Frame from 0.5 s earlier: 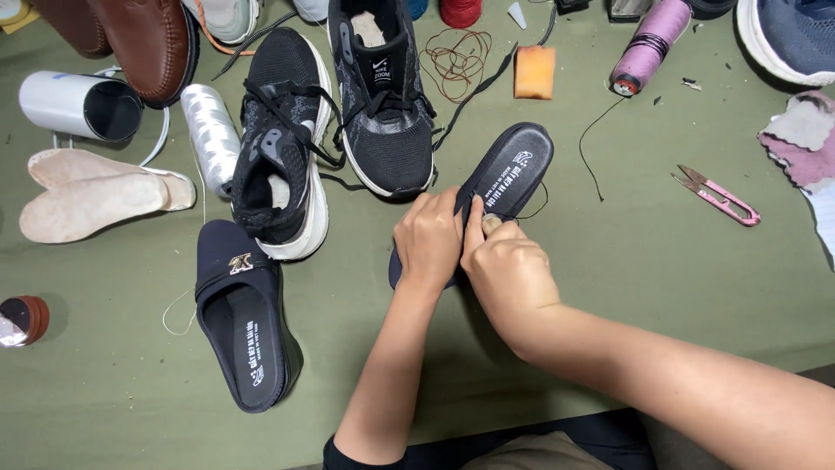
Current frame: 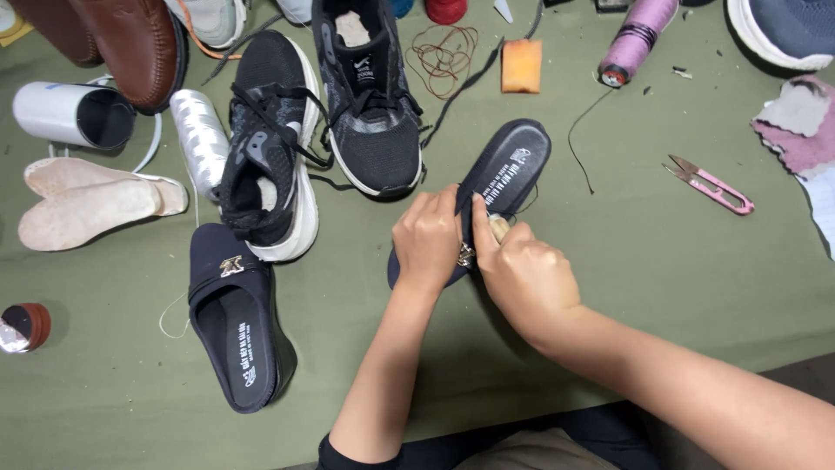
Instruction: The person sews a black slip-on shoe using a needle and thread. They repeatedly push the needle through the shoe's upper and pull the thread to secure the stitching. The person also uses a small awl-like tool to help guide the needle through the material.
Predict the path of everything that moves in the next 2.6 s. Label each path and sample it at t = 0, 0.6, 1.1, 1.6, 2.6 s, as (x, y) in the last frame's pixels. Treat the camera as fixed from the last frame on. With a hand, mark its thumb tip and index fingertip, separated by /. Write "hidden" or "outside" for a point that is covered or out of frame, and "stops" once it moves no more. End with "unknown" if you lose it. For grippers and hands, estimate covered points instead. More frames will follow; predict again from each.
small wooden-handled awl: (498, 227) (498, 225) hidden hidden (508, 210)
black sewing thread: (535, 197) (535, 197) (499, 301) stops
right hand: (503, 231)/(482, 206) (511, 238)/(482, 206) (504, 233)/(487, 203) (514, 232)/(495, 206) (525, 224)/(528, 211)

